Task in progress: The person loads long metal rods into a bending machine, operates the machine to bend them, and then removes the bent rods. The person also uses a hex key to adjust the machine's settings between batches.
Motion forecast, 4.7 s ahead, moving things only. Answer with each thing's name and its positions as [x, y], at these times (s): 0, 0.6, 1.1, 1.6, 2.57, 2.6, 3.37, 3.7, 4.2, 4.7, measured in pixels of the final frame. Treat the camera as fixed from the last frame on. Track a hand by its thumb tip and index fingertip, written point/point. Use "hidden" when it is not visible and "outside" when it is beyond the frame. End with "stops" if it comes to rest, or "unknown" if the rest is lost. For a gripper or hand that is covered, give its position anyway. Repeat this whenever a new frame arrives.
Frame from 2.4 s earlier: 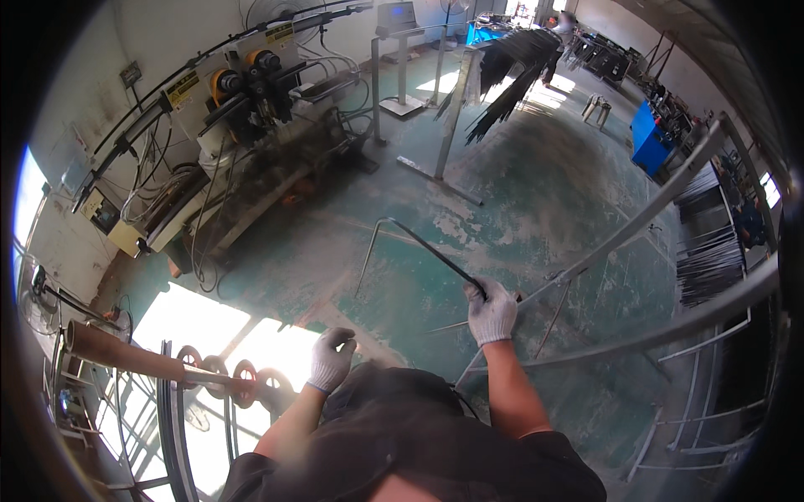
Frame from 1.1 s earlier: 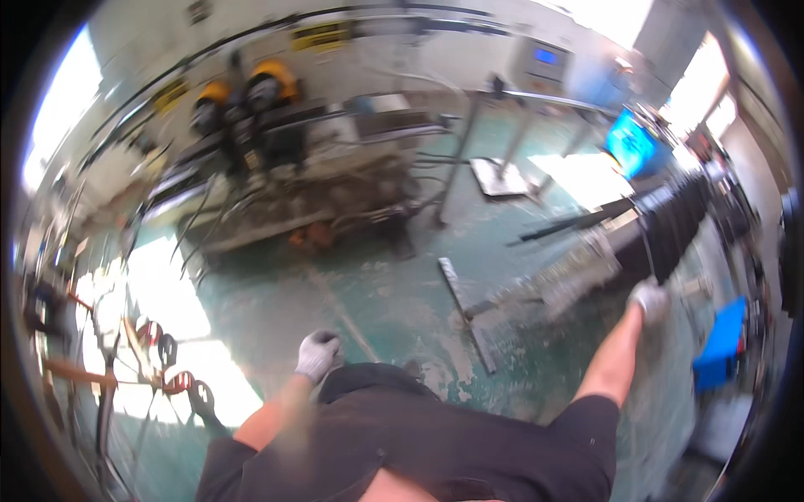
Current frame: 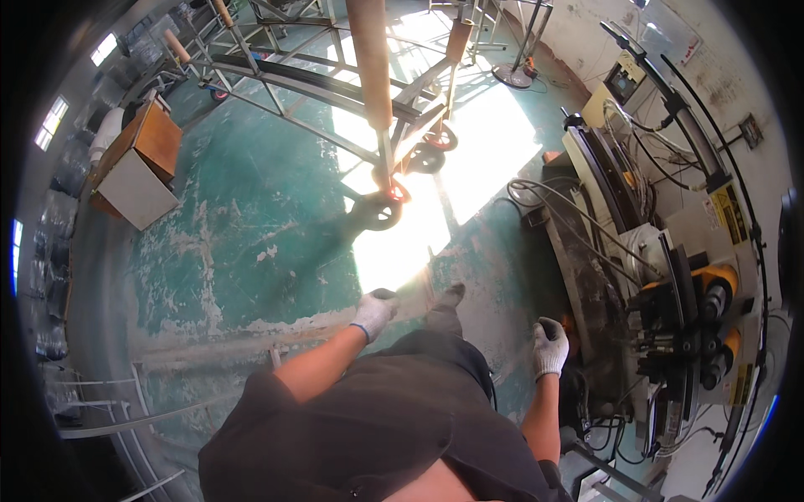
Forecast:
bundle of long dark metal rods: hidden hidden [342, 77] [354, 69] [357, 77] [355, 81] [378, 64] [405, 58] [511, 112] [651, 213]
left hand: [399, 301]/[398, 299] [394, 204]/[392, 204] [362, 148]/[362, 150] [390, 154]/[391, 159] [397, 147]/[396, 152] [397, 147]/[397, 151] [419, 127]/[418, 131] [428, 101]/[435, 109] [462, 106]/[466, 107] [592, 138]/[594, 142]
right hand: [537, 327]/[542, 321] [451, 144]/[454, 142] [400, 136]/[404, 134] [417, 135]/[410, 135] [404, 124]/[400, 134] [400, 122]/[399, 134] [433, 115]/[445, 125] [562, 189]/[570, 189] [569, 247]/[572, 240] [628, 344]/[635, 341]

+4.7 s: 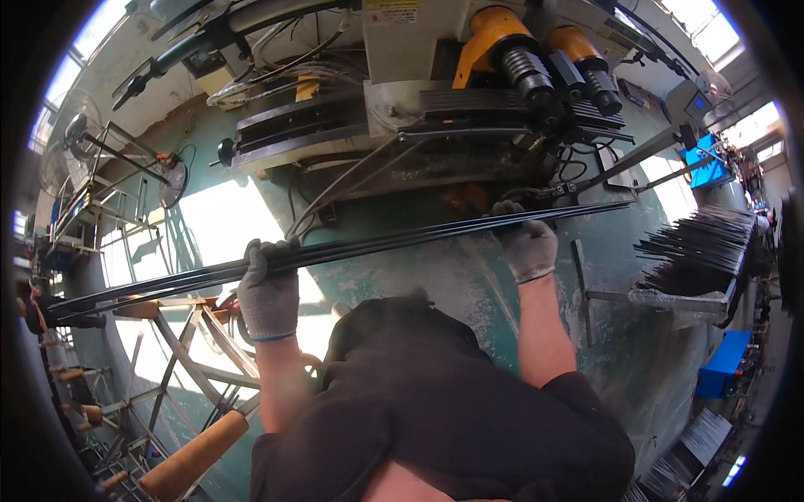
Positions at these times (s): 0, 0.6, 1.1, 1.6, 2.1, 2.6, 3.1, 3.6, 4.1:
bundle of long dark metal rods: [383, 242] [458, 130] [486, 101] [486, 107] [478, 108] [475, 113] [469, 120] [391, 108] [374, 115]
left hand: [251, 253]/[256, 243] [238, 152]/[249, 142] [282, 115]/[306, 116] [306, 119]/[322, 115] [323, 118]/[335, 117] [295, 115]/[309, 110] [340, 110]/[352, 106] [201, 157]/[209, 148] [166, 169]/[177, 163]
right hand: [523, 222]/[520, 204] [575, 147]/[571, 136] [569, 109]/[562, 105] [554, 108]/[548, 111] [537, 107]/[538, 107] [540, 115]/[549, 115] [553, 138]/[561, 124] [527, 233]/[520, 241] [505, 251]/[499, 259]

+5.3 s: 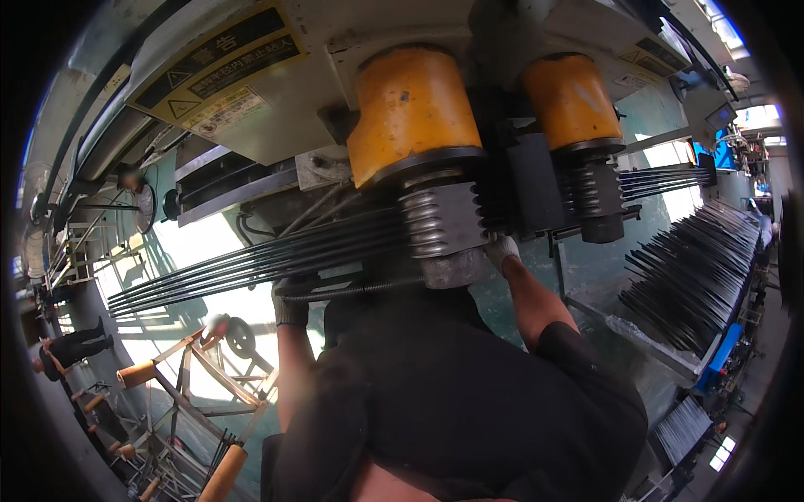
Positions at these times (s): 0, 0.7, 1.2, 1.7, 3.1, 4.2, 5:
bundle of long dark metal rods: [400, 232] [400, 232] [457, 167] [459, 166] [489, 185] [497, 176] [491, 182]
left hand: [311, 277]/[309, 267] [271, 264]/[261, 247] [187, 283]/[193, 256] [120, 265]/[114, 241] unknown
right hand: [480, 238]/[487, 240] [513, 241]/[512, 229] [542, 204]/[525, 187] [535, 178]/[531, 166] [542, 151]/[550, 139] [538, 147]/[545, 139] [524, 159]/[518, 151]

